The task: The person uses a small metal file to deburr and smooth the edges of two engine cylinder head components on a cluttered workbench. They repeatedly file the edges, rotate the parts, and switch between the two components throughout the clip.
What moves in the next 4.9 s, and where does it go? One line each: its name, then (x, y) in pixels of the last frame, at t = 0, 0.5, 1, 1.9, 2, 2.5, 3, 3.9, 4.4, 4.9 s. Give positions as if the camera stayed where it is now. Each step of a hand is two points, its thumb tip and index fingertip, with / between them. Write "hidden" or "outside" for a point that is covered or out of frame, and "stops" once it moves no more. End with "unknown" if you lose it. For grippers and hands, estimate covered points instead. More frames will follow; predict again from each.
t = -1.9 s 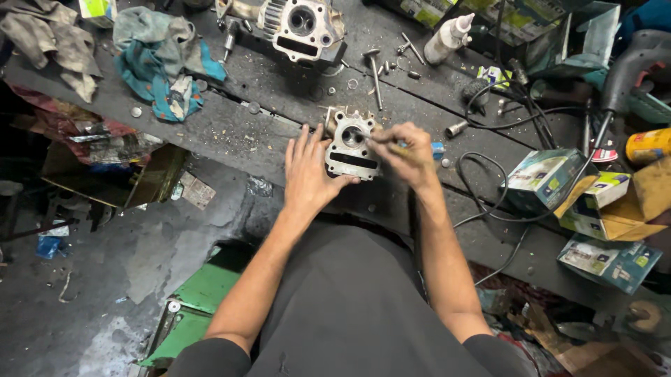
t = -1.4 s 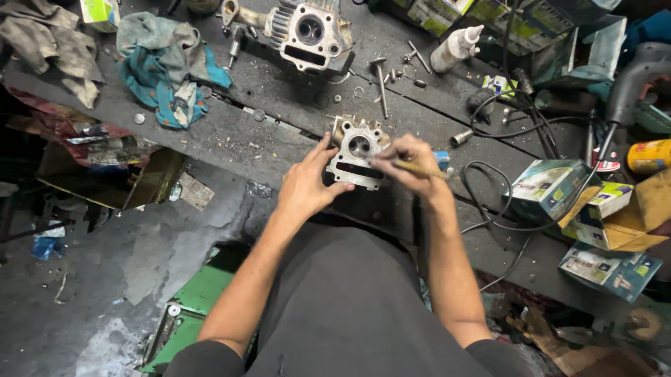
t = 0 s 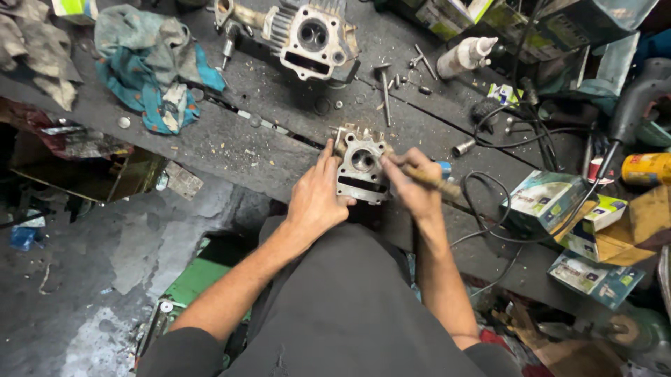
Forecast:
silver cylinder head: (362, 167) (366, 168) (370, 175) (375, 180) (379, 178) (404, 186) (335, 155) (184, 108) stops
finned cylinder head with intake pipe: (312, 40) (312, 40) (312, 40) (312, 40) (312, 40) (312, 40) (312, 40) (311, 33) (345, 78) (346, 155)
small metal file: (417, 174) (399, 196) (406, 195) (415, 193) (416, 193) (433, 193) hidden hidden (539, 184) (450, 203)
left hand: (352, 204)/(338, 162) (352, 203)/(340, 134) (352, 207)/(343, 138) (356, 205)/(352, 135) (356, 210)/(358, 136) (392, 225)/(415, 144) (343, 174)/(312, 107) (269, 64)/outside (330, 124)/(301, 67) (330, 195)/(307, 147)
right hand: (379, 170)/(386, 173) (376, 174)/(387, 177) (518, 171)/(568, 148) (430, 171)/(429, 162) (424, 183)/(422, 173) (431, 189)/(428, 179) (415, 218)/(415, 202) (449, 7)/(427, 23) (501, 203)/(581, 157) (460, 189)/(449, 185)

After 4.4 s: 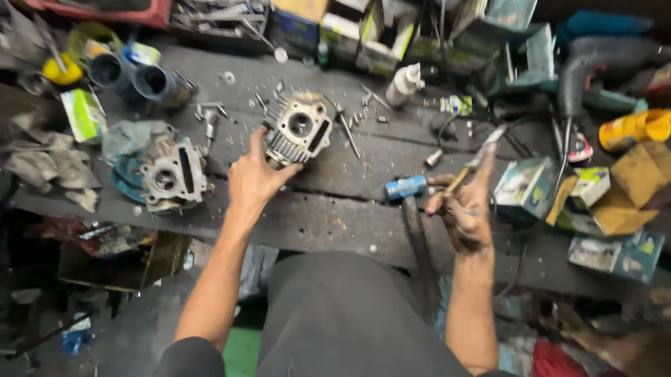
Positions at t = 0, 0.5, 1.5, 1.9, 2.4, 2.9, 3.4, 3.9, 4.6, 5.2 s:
finned cylinder head with intake pipe: (299, 129) (317, 191) (328, 191) stops
small metal file: (468, 170) (413, 209) (360, 183) (350, 211) (349, 200) (357, 181) (357, 177) (358, 180) (364, 169) (366, 178)
left hand: (293, 167)/(260, 128) (309, 227)/(281, 191) (324, 224)/(290, 191) stops
right hand: (440, 192)/(495, 140) (417, 194)/(409, 194) (350, 197)/(352, 187) (347, 216)/(350, 205) (354, 193)/(358, 184) (349, 192)/(353, 183) (355, 190)/(361, 183) (356, 187)/(361, 180) (360, 179)/(365, 172) (365, 181)/(368, 173)

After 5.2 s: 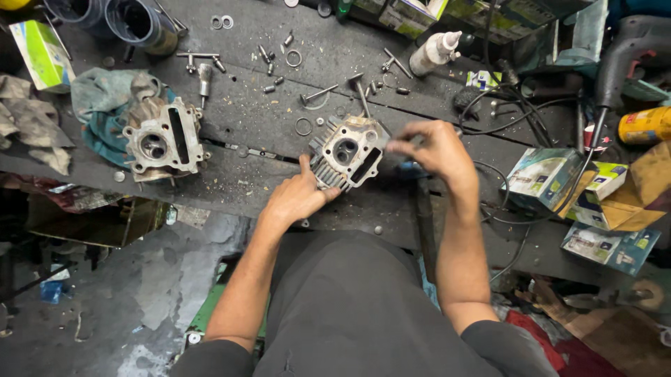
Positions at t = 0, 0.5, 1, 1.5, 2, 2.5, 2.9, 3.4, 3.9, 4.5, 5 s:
small metal file: (392, 143) (391, 136) (385, 151) (394, 137) (388, 147) (388, 151) (410, 141) (385, 165) (380, 160) (391, 156) (397, 147)
left hand: (338, 189)/(299, 154) (337, 189)/(295, 153) (336, 188)/(295, 150) (334, 186)/(295, 148) (334, 186)/(295, 146) (333, 185)/(295, 145) (324, 185)/(302, 144) (371, 177)/(329, 117) (368, 182)/(338, 111) (367, 179)/(335, 110) (367, 174)/(335, 108)
right hand: (390, 148)/(394, 139) (388, 144)/(395, 135) (388, 153)/(393, 143) (395, 139)/(403, 132) (398, 142)/(402, 136) (396, 155)/(402, 147) (413, 150)/(416, 139) (389, 172)/(393, 162) (384, 166)/(388, 158) (390, 162)/(393, 154) (394, 155)/(397, 147)

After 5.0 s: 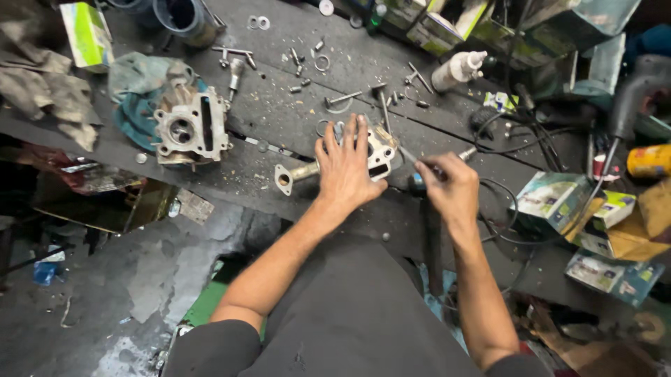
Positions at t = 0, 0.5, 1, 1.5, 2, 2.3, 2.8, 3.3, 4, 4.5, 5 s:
small metal file: (415, 161) (408, 158) (411, 156) (413, 152) (411, 151) (400, 164) (394, 159) (404, 155) (401, 164) (401, 138) (399, 161)
left hand: (382, 185)/(359, 118) (381, 184)/(361, 118) (386, 181)/(358, 117) (393, 178)/(364, 117) (392, 178)/(363, 118) (392, 179)/(361, 118) (392, 177)/(361, 116) (374, 187)/(373, 117) (344, 184)/(381, 123) (344, 184)/(380, 119) (348, 190)/(381, 119)
right hand: (412, 169)/(415, 162) (409, 168)/(414, 163) (408, 165)/(413, 161) (412, 164)/(418, 160) (411, 163)/(416, 159) (406, 162)/(411, 155) (402, 157)/(407, 152) (406, 154)/(409, 143) (409, 158)/(410, 147) (411, 141)/(413, 131) (408, 162)/(407, 153)

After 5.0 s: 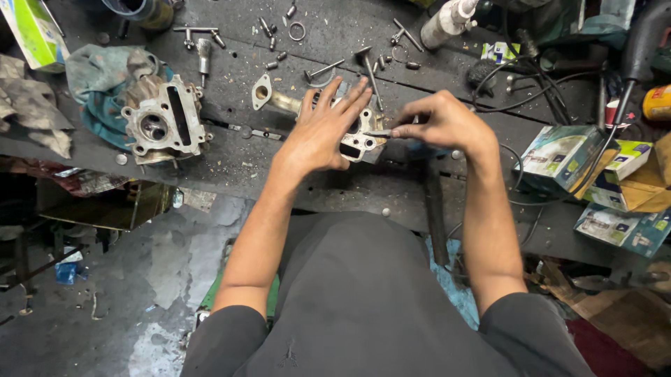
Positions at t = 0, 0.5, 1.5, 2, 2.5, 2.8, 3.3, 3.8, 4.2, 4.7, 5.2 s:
small metal file: (388, 133) (387, 153) (385, 142) (383, 150) (383, 153) (389, 142) (382, 156) (384, 156) (382, 149) (381, 152) (387, 153)
left hand: (337, 169)/(365, 89) (339, 171)/(369, 92) (339, 169)/(368, 91) (340, 170)/(369, 89) (341, 169)/(368, 90) (339, 169)/(368, 90) (341, 169)/(369, 92) (343, 169)/(368, 91) (347, 165)/(368, 89) (353, 165)/(369, 86) (365, 166)/(370, 86)
right hand: (397, 134)/(396, 123) (394, 149)/(396, 138) (391, 145)/(397, 137) (392, 149)/(404, 142) (387, 158)/(397, 153) (392, 155)/(400, 154) (386, 157)/(397, 155) (388, 158)/(401, 161) stops

